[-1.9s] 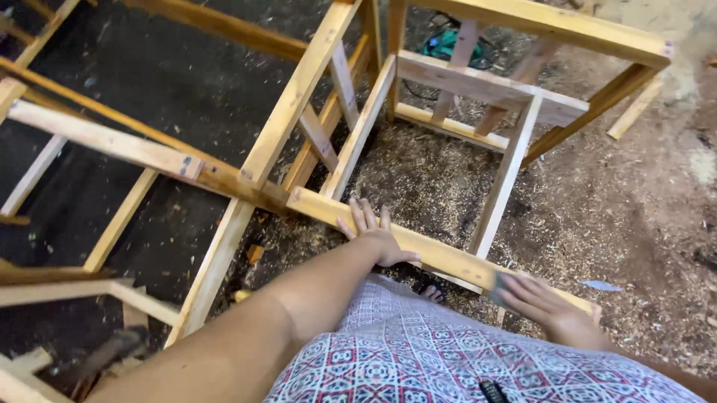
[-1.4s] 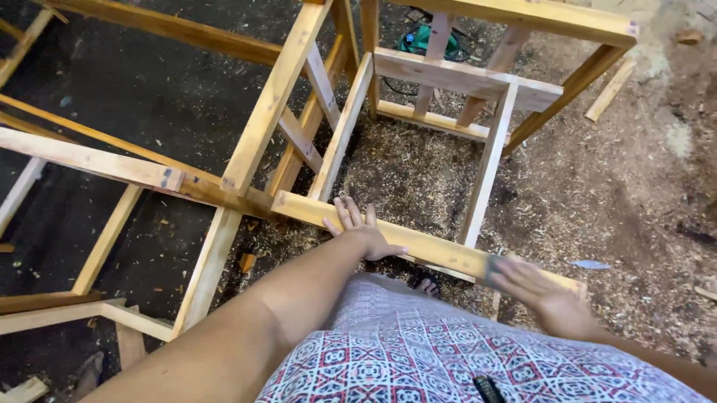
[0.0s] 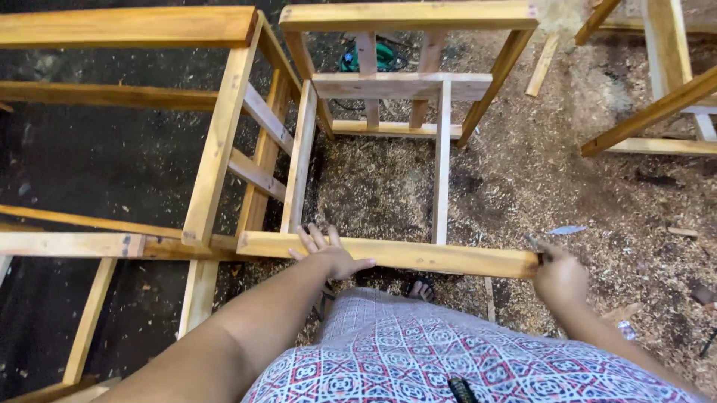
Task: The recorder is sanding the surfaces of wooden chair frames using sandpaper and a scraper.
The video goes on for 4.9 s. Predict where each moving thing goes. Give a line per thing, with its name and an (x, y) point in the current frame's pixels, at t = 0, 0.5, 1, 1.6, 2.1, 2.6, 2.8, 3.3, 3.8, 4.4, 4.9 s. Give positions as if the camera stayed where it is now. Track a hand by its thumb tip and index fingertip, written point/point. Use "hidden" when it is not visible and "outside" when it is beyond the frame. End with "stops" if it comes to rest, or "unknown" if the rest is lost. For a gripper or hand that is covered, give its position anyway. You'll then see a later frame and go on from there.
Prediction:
folded dark grey sandpaper: (539, 253) (524, 246) (518, 238) (432, 237) (389, 236) (427, 295) (422, 318) (487, 307) (618, 265) (680, 174) (680, 91)
left hand: (376, 263)/(332, 225) (374, 260)/(331, 225) (372, 256)/(329, 221) (372, 256)/(331, 221) (374, 259)/(333, 221) (372, 256)/(336, 214) (371, 258)/(336, 214) (399, 258)/(359, 220) (640, 242)/(619, 250) (667, 162)/(661, 164) (635, 95)/(642, 95)
right hand: (538, 263)/(541, 246) (553, 275)/(529, 246) (534, 274)/(509, 239) (454, 249)/(438, 234) (408, 252)/(393, 231) (439, 288)/(440, 279) (433, 316)/(432, 310) (497, 307)/(489, 296) (634, 255)/(622, 247) (695, 176)/(685, 171) (711, 102)/(716, 41)

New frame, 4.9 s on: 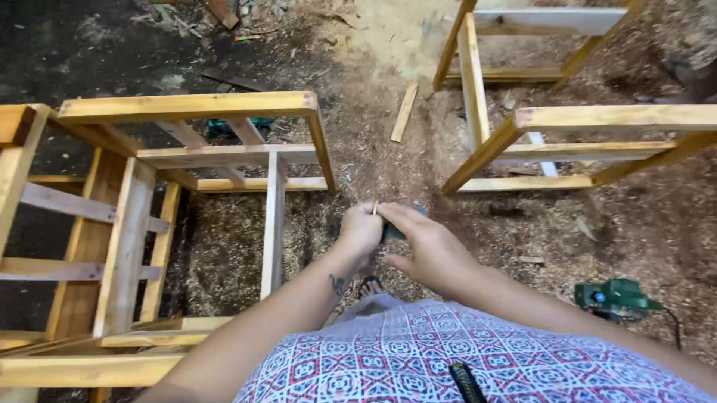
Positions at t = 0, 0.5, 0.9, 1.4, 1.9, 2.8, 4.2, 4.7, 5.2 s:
folded dark grey sandpaper: (398, 227) (397, 179) (388, 120) (316, 106) (273, 99) (288, 95) (227, 103) (243, 101) (324, 114)
left hand: (390, 213)/(397, 213) (389, 171)/(397, 178) (352, 138)/(365, 142) (271, 144)/(285, 145) (237, 118)/(251, 119) (245, 137)/(259, 136) (236, 135)/(249, 135) (246, 131)/(256, 136) (268, 132)/(244, 119)
right hand: (387, 261)/(383, 207) (412, 183)/(392, 157) (397, 120)/(384, 115) (333, 105)/(311, 97) (293, 103)/(268, 91) (302, 112)/(276, 91) (240, 104)/(237, 107) (260, 100)/(245, 104) (330, 118)/(318, 114)

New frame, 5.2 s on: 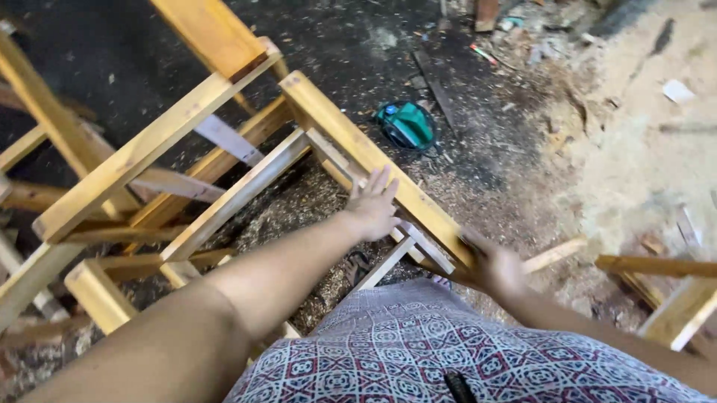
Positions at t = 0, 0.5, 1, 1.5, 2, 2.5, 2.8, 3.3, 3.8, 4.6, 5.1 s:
folded dark grey sandpaper: (469, 243) (467, 236) (503, 269) (494, 262) (501, 281) (502, 288) (439, 225) (445, 233) (443, 231) (571, 375) outside
left hand: (401, 217)/(396, 176) (387, 214)/(380, 154) (379, 218)/(381, 159) (389, 212)/(378, 163) (388, 207)/(373, 163) (385, 207)/(369, 162) (389, 212)/(371, 175) (398, 214)/(368, 163) (397, 214)/(367, 163) (509, 282)/(506, 243) (496, 346)/(499, 317)
right hand: (470, 254)/(464, 234) (464, 239)/(458, 226) (501, 272)/(490, 261) (494, 266)/(491, 264) (500, 284)/(496, 274) (494, 288)/(489, 273) (443, 237)/(442, 230) (449, 249)/(451, 249) (451, 241)/(449, 240) (582, 379)/(582, 369) outside

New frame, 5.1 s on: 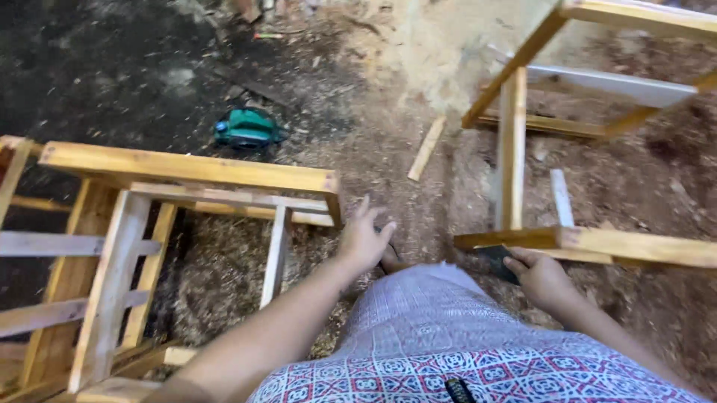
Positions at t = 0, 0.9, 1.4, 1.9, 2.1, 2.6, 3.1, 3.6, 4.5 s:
folded dark grey sandpaper: (497, 262) (608, 217) (553, 242) (560, 246) (528, 235) (584, 240) (641, 244) (695, 251) (678, 251)
left hand: (394, 228)/(384, 210) (488, 243)/(475, 242) (483, 233)/(485, 237) (467, 254)/(460, 252) (511, 235)/(487, 235) (561, 245)/(502, 220) (558, 247)/(500, 224) (562, 246)/(501, 224) (565, 247)/(507, 226)
right hand: (504, 260)/(505, 253) (622, 231)/(609, 216) (584, 245)/(552, 231) (589, 245)/(558, 237) (564, 238)/(539, 229) (611, 246)/(602, 243) (662, 252)/(645, 243) (705, 261)/(685, 249) (695, 256)/(669, 243)

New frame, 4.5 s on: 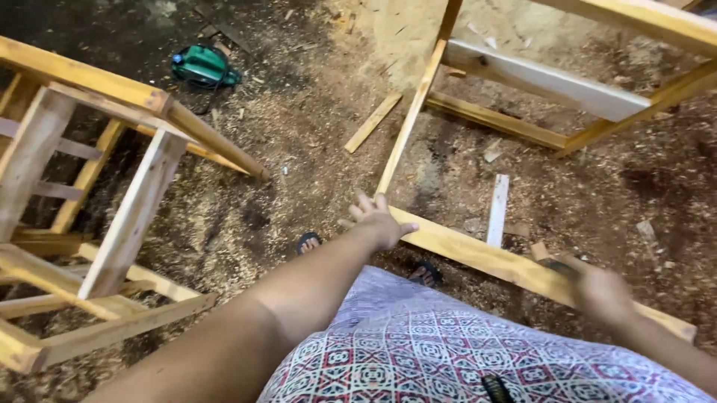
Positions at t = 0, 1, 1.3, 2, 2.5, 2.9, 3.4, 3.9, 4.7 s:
folded dark grey sandpaper: (560, 269) (434, 215) (593, 287) (551, 273) (563, 272) (556, 270) (430, 243) (382, 218) (352, 224)
left hand: (415, 225)/(375, 192) (416, 227)/(376, 192) (415, 226)/(376, 190) (414, 225)/(376, 192) (413, 225)/(373, 192) (413, 223)/(374, 190) (362, 213)/(345, 198) (341, 206)/(335, 203) (308, 224)/(312, 223)
right hand: (571, 277)/(557, 260) (445, 233)/(443, 214) (510, 258)/(497, 245) (545, 295)/(532, 266) (588, 289)/(575, 266) (537, 277)/(531, 256) (451, 253)/(420, 230) (401, 225)/(375, 209) (361, 217)/(354, 221)

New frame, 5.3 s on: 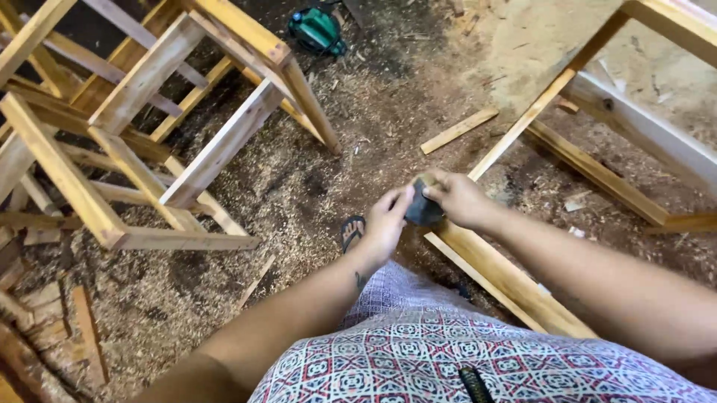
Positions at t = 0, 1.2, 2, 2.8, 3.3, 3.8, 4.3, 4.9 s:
folded dark grey sandpaper: (422, 205) (429, 197) (433, 195) stops
left hand: (408, 192)/(413, 191) (415, 211)/(429, 189) (427, 200)/(437, 185) (426, 196)/(431, 192) (423, 196)/(433, 189) (422, 195)/(434, 187) (420, 193)/(426, 191) (424, 190)/(433, 187)
right hand: (426, 192)/(417, 188) (468, 233)/(486, 220) stops

